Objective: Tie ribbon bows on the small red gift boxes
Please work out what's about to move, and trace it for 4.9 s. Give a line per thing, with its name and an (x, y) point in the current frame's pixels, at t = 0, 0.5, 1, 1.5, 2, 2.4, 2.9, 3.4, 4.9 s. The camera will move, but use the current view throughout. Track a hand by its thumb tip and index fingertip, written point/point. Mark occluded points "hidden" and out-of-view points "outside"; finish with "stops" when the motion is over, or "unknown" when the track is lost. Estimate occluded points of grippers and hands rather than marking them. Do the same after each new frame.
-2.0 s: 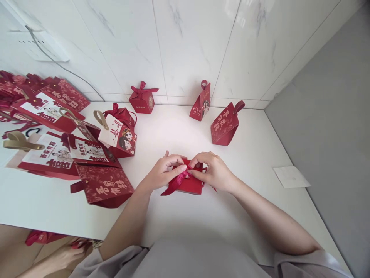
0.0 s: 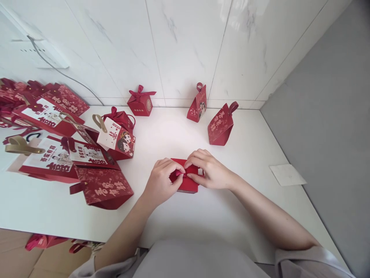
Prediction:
left hand: (179, 173)/(182, 175) (180, 173)/(184, 175) (180, 172)/(182, 173) (178, 175)/(181, 179) (179, 175)/(182, 179) (179, 175)/(180, 176) (177, 177)/(174, 173) (176, 176)/(177, 177) (169, 175)/(172, 171)
right hand: (192, 175)/(187, 170) (192, 174)/(188, 174) (189, 171)/(186, 173) (189, 171)/(187, 173) (188, 173)/(189, 175) (186, 177)/(187, 176) (186, 177)/(188, 177) (186, 174)/(187, 178) (195, 160)/(190, 164)

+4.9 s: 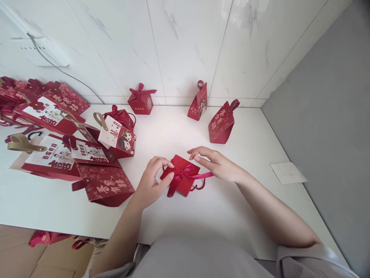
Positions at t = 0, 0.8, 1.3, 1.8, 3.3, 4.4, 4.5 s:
left hand: (170, 173)/(173, 169) (178, 179)/(176, 179) (180, 176)/(178, 184) (180, 174)/(177, 182) (178, 179)/(172, 182) (174, 165)/(168, 175) (174, 167)/(167, 174)
right hand: (196, 158)/(191, 162) (192, 170)/(192, 171) (193, 172)/(193, 172) (191, 175)/(194, 176) (192, 171)/(195, 174) (191, 167)/(195, 174) (191, 167)/(195, 174)

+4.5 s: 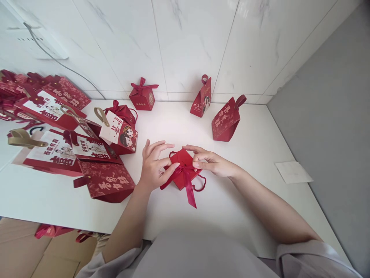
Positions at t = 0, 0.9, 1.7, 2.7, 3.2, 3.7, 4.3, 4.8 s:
left hand: (177, 164)/(169, 171) (176, 159)/(170, 170) (185, 162)/(185, 162) (175, 175)/(172, 187) (176, 176)/(174, 181) (183, 166)/(177, 165) (180, 154)/(172, 165) (181, 158)/(172, 165)
right hand: (195, 164)/(198, 172) (195, 161)/(199, 168) (188, 155)/(195, 161) (192, 155)/(196, 160) (191, 150)/(196, 161) (196, 157)/(199, 163) stops

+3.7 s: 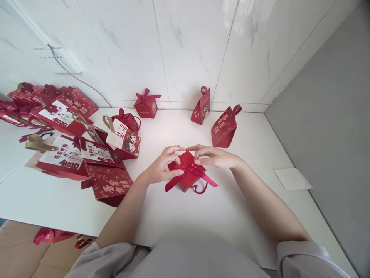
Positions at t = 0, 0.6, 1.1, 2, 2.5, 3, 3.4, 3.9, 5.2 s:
small red gift box with satin ribbon bow and cord handles: (187, 170) (185, 168) (185, 167) (184, 167) (184, 168) (184, 168) (185, 168) (182, 167) (181, 164)
left hand: (183, 170)/(178, 170) (181, 159)/(173, 169) (181, 163)/(173, 169) (178, 159)/(172, 169) (177, 159)/(173, 169) (178, 159)/(174, 169) (178, 158)/(172, 170) (173, 155)/(177, 164) (172, 164)/(164, 176)
right hand: (196, 162)/(199, 168) (195, 162)/(194, 168) (195, 161)/(197, 167) (203, 175)/(210, 184) (206, 176)/(211, 181) (199, 170)/(200, 174) (203, 171)/(203, 174) (201, 156)/(196, 156) (192, 157)/(191, 164)

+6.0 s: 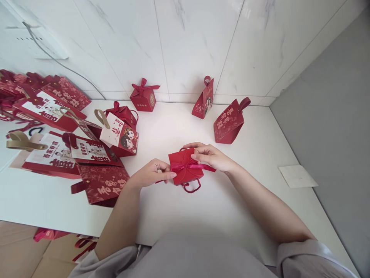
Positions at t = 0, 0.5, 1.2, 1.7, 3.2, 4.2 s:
small red gift box with satin ribbon bow and cord handles: (186, 166) (187, 166) (186, 168) (183, 156) (181, 147) (185, 146)
left hand: (175, 175)/(166, 182) (186, 166)/(186, 166) (173, 158)/(175, 160) (181, 174)/(170, 139) (153, 146)/(158, 162) (174, 143)/(177, 144)
right hand: (192, 154)/(195, 164) (192, 154)/(193, 164) (201, 147)/(195, 147) (199, 170)/(193, 136) (190, 158)/(196, 131) (175, 168)/(168, 155)

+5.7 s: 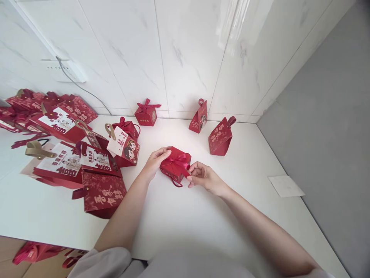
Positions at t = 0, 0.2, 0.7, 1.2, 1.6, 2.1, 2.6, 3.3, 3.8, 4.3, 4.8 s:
left hand: (171, 151)/(174, 151) (170, 152)/(175, 149) (171, 155)/(176, 160) (175, 165)/(169, 167) (181, 165)/(174, 167) (184, 165)/(178, 168) (178, 157)/(177, 166) (176, 158)/(170, 167) (176, 157)/(169, 167) (170, 154)/(170, 166) (182, 163)/(182, 163)
right hand: (188, 177)/(191, 171) (193, 153)/(192, 156) (186, 160)/(188, 168) (188, 161)/(188, 168) (187, 157)/(188, 168) (185, 157)/(191, 168) (189, 155)/(193, 166) (191, 157)/(195, 167) (191, 157)/(194, 168) (192, 153)/(191, 168) (193, 149)/(191, 163)

